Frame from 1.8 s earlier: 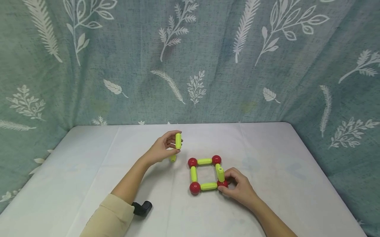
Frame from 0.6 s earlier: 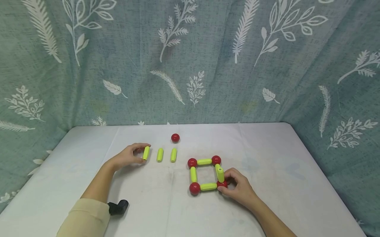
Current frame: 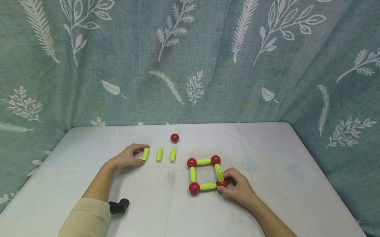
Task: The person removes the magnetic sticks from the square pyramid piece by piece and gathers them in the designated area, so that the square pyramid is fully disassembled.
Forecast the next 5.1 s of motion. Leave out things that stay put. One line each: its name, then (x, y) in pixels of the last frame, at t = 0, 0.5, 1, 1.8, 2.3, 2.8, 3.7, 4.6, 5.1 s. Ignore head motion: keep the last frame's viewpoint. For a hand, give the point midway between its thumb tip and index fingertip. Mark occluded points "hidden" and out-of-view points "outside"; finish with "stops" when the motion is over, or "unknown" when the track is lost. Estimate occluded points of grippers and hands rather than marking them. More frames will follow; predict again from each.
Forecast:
lime green magnetic stick: (220, 175) (220, 175) (220, 175) (220, 175) (220, 175) (217, 174) (213, 175) (212, 175) (182, 149)
left hand: (141, 154) (143, 151) (157, 150) (195, 156) (213, 167) (210, 169) (206, 175) (206, 175) (176, 149)

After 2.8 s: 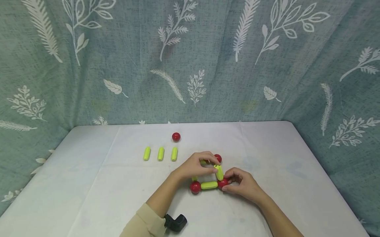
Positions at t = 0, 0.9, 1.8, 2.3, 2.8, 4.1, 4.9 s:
lime green magnetic stick: (218, 173) (214, 174) (213, 174) (184, 148) (161, 144) (135, 154) (135, 156)
left hand: (211, 168) (208, 174) (208, 174) (177, 148) (157, 143) (131, 153) (131, 155)

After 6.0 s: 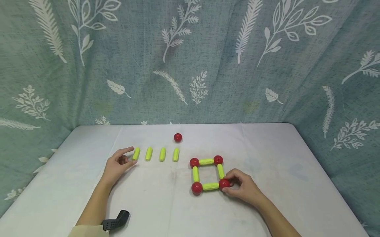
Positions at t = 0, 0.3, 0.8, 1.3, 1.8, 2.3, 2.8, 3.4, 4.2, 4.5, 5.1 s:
red magnetic ball: (194, 163) (194, 163) (194, 163) (194, 163) (195, 164) (195, 162) (192, 154) (177, 139) (165, 134) stops
left hand: (129, 154) (137, 155) (156, 159) (184, 160) (193, 164) (194, 164) (189, 155) (174, 139) (160, 133) stops

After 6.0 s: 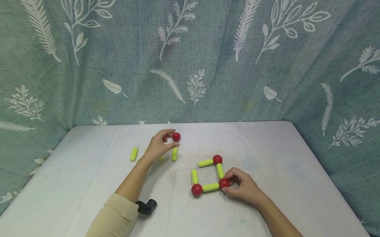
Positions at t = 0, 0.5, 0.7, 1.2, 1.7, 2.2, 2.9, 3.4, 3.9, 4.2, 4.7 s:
lime green magnetic stick: (205, 163) (205, 163) (205, 163) (206, 162) (206, 161) (205, 159) (192, 156) (185, 162) (174, 175) (172, 180) (172, 180)
left hand: (170, 138) (192, 149) (200, 156) (207, 160) (207, 161) (205, 158) (191, 153) (182, 161) (172, 175) (170, 180) (171, 181)

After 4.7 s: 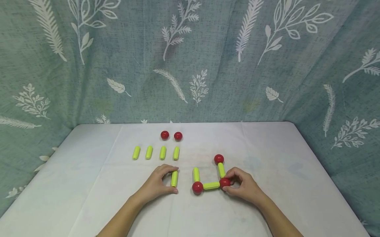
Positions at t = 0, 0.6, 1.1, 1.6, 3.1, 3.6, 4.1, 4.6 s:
lime green magnetic stick: (196, 174) (196, 174) (196, 176) (195, 176) (179, 162) (171, 163) (160, 174) (158, 177)
left hand: (172, 179) (183, 177) (192, 180) (190, 180) (179, 162) (168, 165) (158, 176) (155, 179)

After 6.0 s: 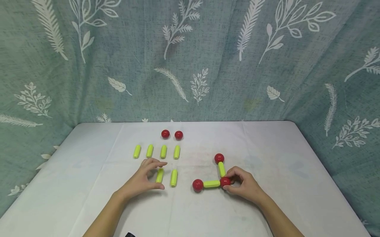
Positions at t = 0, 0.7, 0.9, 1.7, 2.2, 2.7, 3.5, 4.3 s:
red magnetic ball: (198, 185) (198, 185) (198, 185) (196, 180) (186, 165) (169, 152) (151, 134) (152, 133)
left hand: (160, 175) (190, 182) (197, 185) (197, 182) (184, 165) (165, 151) (144, 131) (146, 131)

